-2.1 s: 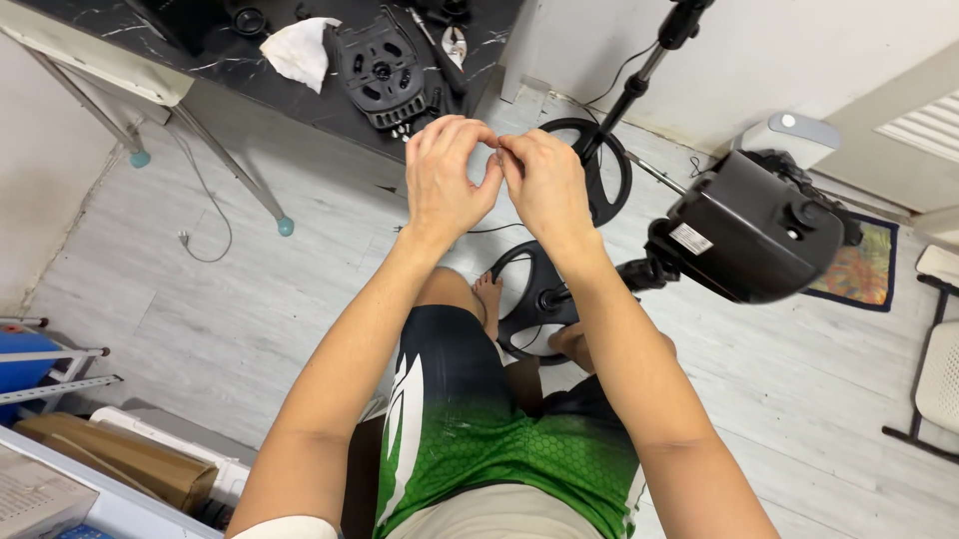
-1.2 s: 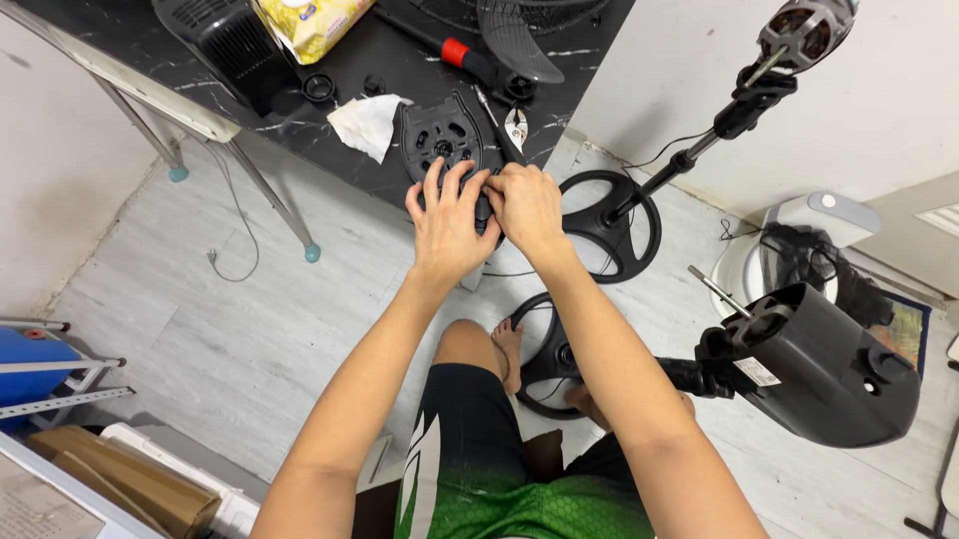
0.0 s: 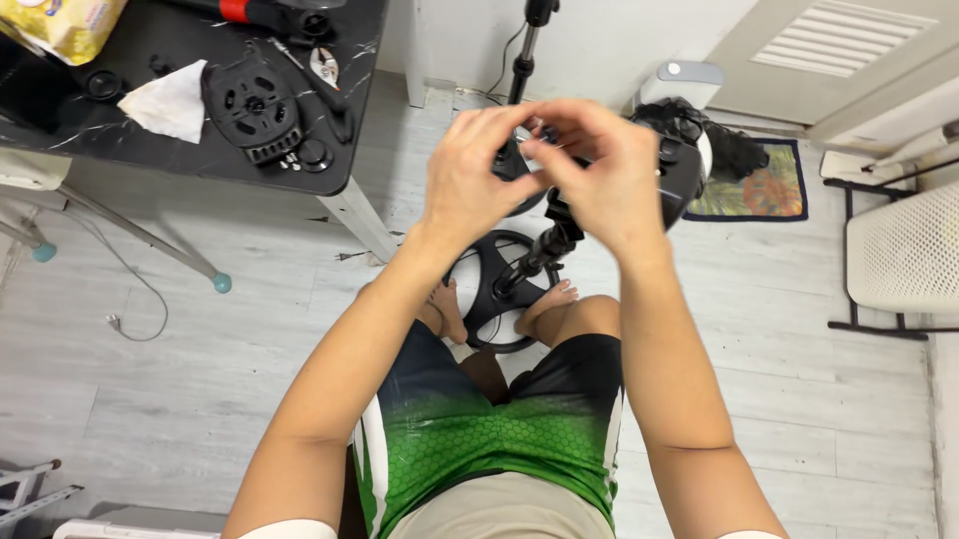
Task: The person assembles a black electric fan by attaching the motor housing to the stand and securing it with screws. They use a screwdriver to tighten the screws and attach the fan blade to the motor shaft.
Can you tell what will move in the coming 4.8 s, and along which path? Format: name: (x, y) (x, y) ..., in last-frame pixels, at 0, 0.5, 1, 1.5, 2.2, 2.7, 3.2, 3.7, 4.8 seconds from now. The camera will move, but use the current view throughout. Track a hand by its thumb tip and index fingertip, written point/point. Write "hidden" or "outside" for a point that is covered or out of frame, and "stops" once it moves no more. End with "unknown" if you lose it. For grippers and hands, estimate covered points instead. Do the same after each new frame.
black stand fan with motor housing: (659, 177) (632, 180) (623, 180) (624, 185) (611, 166) (623, 166) stops
black vented motor front cover: (253, 105) (253, 105) (253, 105) (253, 105) (253, 105) (253, 105) (253, 105) (253, 105) (238, 91)
left hand: (551, 171)/(535, 105) (660, 208)/(648, 134) (654, 209)/(665, 129) (647, 212)/(656, 151) (620, 215)/(625, 136) (543, 192)/(547, 143) (398, 181)/(383, 148) (291, 161)/(246, 131) (238, 122)/(184, 96)
right hand: (535, 143)/(543, 114) (657, 142)/(665, 119) (648, 148)/(661, 128) (655, 156)/(665, 151) (642, 156)/(645, 137) (547, 164)/(546, 144) (385, 165)/(375, 139) (293, 137)/(292, 119) (247, 94)/(254, 57)

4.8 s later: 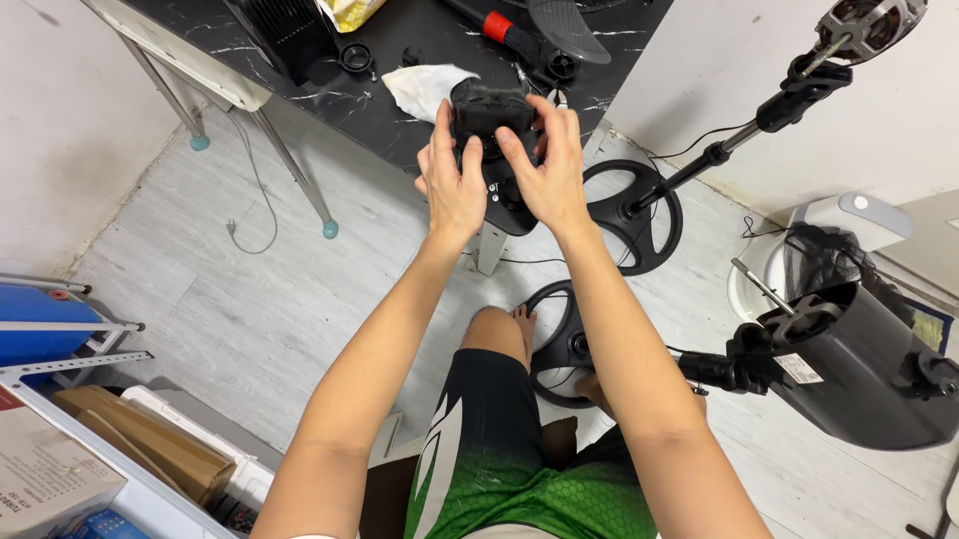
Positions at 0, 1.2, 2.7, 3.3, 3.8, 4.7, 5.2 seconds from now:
black stand fan with motor housing: (854, 370) (854, 370) (870, 352) (866, 351) (844, 313) (759, 263) (764, 268)
black vented motor front cover: (491, 120) (654, 170) (726, 244) (725, 235) (736, 260) (705, 215) (715, 211)
left hand: (478, 146)/(443, 106) (676, 222)/(606, 134) (688, 284)/(727, 214) (698, 292)/(727, 204) (702, 322)/(729, 222) (682, 292)/(703, 215) (686, 224)/(716, 203)
right hand: (507, 133)/(528, 101) (679, 203)/(685, 187) (793, 304)/(874, 287) (800, 324)/(852, 296) (801, 317)/(823, 295) (803, 321)/(897, 285) (799, 325)/(894, 295)

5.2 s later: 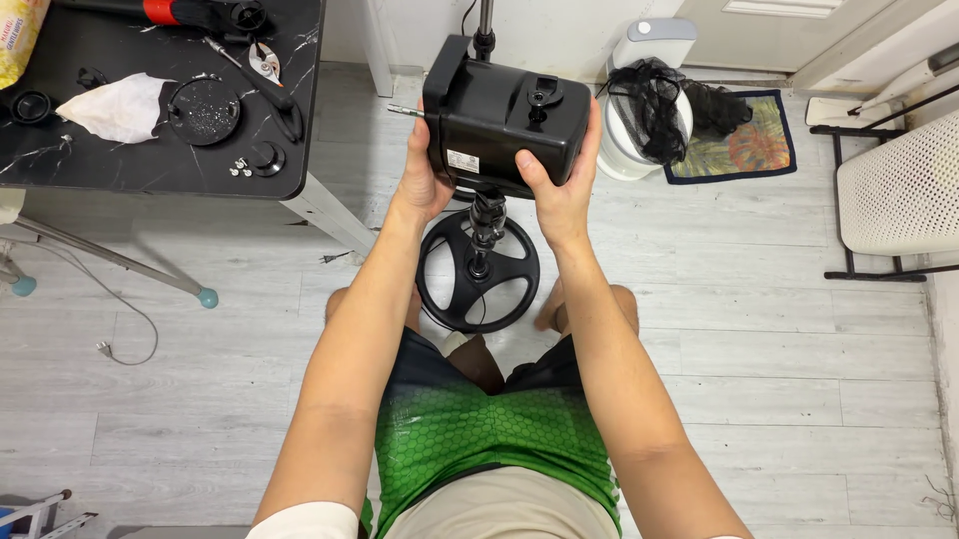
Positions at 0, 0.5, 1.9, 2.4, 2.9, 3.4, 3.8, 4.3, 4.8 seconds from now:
black stand fan with motor housing: (509, 129) (512, 131) (509, 132) (503, 129) (519, 137) (531, 137) (538, 122) (524, 95) (472, 111)
black vented motor front cover: (442, 102) (445, 101) (442, 106) (438, 106) (454, 113) (463, 116) (467, 110) (459, 132) (446, 177)
left hand: (413, 124)/(447, 95) (419, 113)/(469, 105) (420, 120)/(467, 110) (428, 134)/(448, 94) (405, 142)/(455, 101) (442, 142)/(481, 138) (453, 136)/(486, 123) (485, 171)/(439, 109) (481, 203)/(406, 156)
right hand: (522, 157)/(585, 95) (522, 159)/(585, 96) (521, 155)/(572, 86) (518, 157)/(567, 80) (599, 178)/(549, 131) (477, 219)/(501, 182) (488, 203)/(503, 179) (511, 203)/(508, 174) (503, 214)/(505, 142)

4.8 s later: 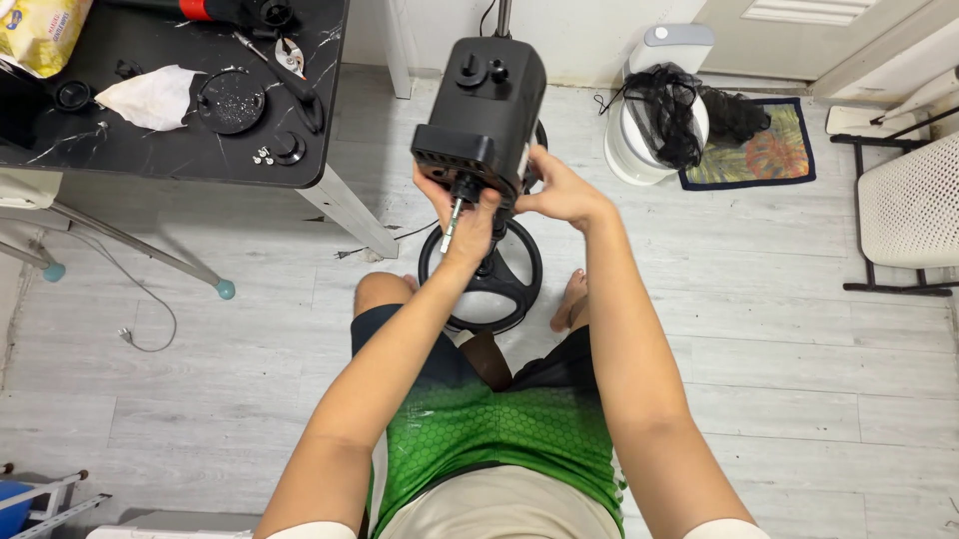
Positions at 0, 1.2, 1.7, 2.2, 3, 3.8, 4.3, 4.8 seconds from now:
black stand fan with motor housing: (489, 105) (492, 95) (524, 95) (527, 81) (515, 94) (525, 96) stops
black vented motor front cover: (462, 169) (461, 149) (495, 145) (507, 134) (477, 141) (503, 149) stops
left hand: (496, 196)/(422, 148) (409, 131)/(452, 63) (473, 104)/(491, 56) (486, 107)/(481, 48) (466, 133)/(445, 87) (367, 172)/(361, 159) (290, 165)/(281, 160) (287, 154)/(277, 146)
right hand: (517, 208)/(520, 137) (471, 182)/(532, 65) (506, 172)/(577, 68) (511, 128)/(529, 93) (473, 135)/(482, 103) (365, 206)/(339, 169) (316, 161)/(314, 139) (319, 100)/(336, 74)

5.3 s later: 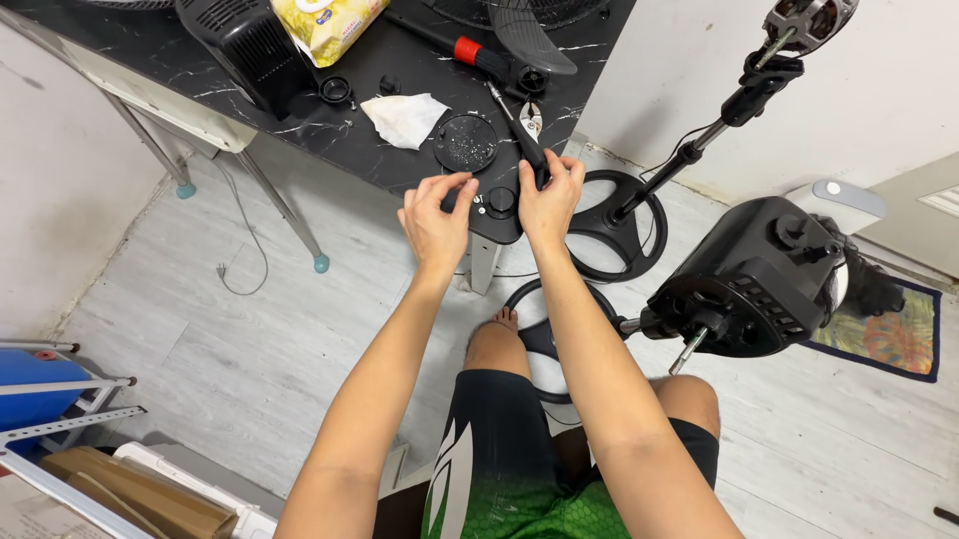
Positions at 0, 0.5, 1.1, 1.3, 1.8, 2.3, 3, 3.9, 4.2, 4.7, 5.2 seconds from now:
black stand fan with motor housing: (754, 269) (754, 269) (754, 269) (754, 269) (754, 269) (754, 269) (754, 269) (754, 269) (754, 269) (748, 241) (751, 234)
black vented motor front cover: (730, 311) (730, 311) (730, 311) (730, 311) (730, 311) (730, 311) (730, 311) (730, 311) (730, 311) (721, 293) (726, 293)
black-handled screwdriver: (518, 130) (543, 147) (575, 299) (618, 367) (673, 442) (662, 439) (672, 425) (680, 403) (714, 425) (738, 420) (758, 424)
small silver screw: hidden hidden (558, 205) (601, 255) (661, 308) (695, 336) (706, 330) (711, 303) (748, 336) hidden hidden
left hand: (475, 185)/(470, 181) (486, 147)/(489, 134) (545, 205)/(560, 197) (582, 249)/(605, 250) (655, 298)/(676, 304) (703, 331)/(702, 330) (708, 325)/(698, 316) (704, 304)/(697, 295) (717, 233)/(693, 226) (788, 229)/(771, 174) (780, 223)/(754, 177)
right hand: (524, 165)/(546, 152) (547, 206)/(561, 195) (563, 333)/(566, 304) (591, 391)/(593, 356) (657, 449)/(618, 421) (640, 431)/(602, 415) (648, 414)/(612, 402) (664, 398)/(639, 392) (677, 399)/(654, 397) (706, 402)/(673, 385) (728, 406)/(696, 374)

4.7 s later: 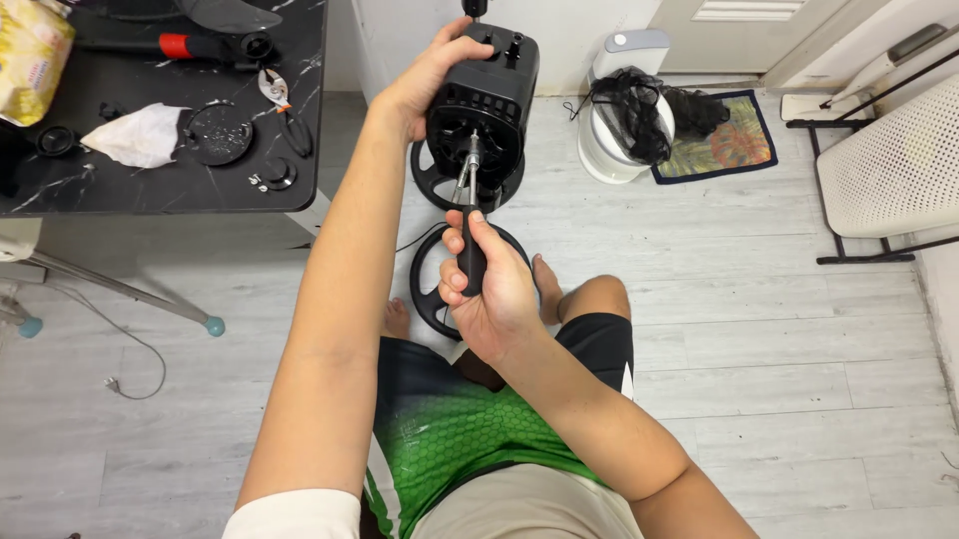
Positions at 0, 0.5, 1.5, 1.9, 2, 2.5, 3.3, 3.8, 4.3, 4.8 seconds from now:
black vented motor front cover: (477, 132) (486, 131) (521, 128) (531, 121) (532, 116) (529, 128) (521, 131) stops
black-handled screwdriver: (472, 207) (492, 204) (585, 181) (588, 184) (591, 176) (589, 183) (585, 179) (581, 177) (575, 184) (579, 185)
left hand: (487, 47)/(476, 15) (486, 47)/(471, 25) (481, 55)/(433, 54) (480, 46)/(439, 36) (482, 46)/(440, 34) (484, 58)/(439, 43) (473, 62)/(429, 49) (470, 61)/(425, 48) stops
right hand: (481, 218)/(454, 220) (500, 212)/(475, 204) (590, 203)/(606, 189) (592, 203)/(606, 189) (593, 198)/(608, 182) (594, 200)/(607, 183) (592, 193)/(604, 171) (585, 198)/(603, 194) (574, 202)/(585, 183) (583, 204)/(593, 187)

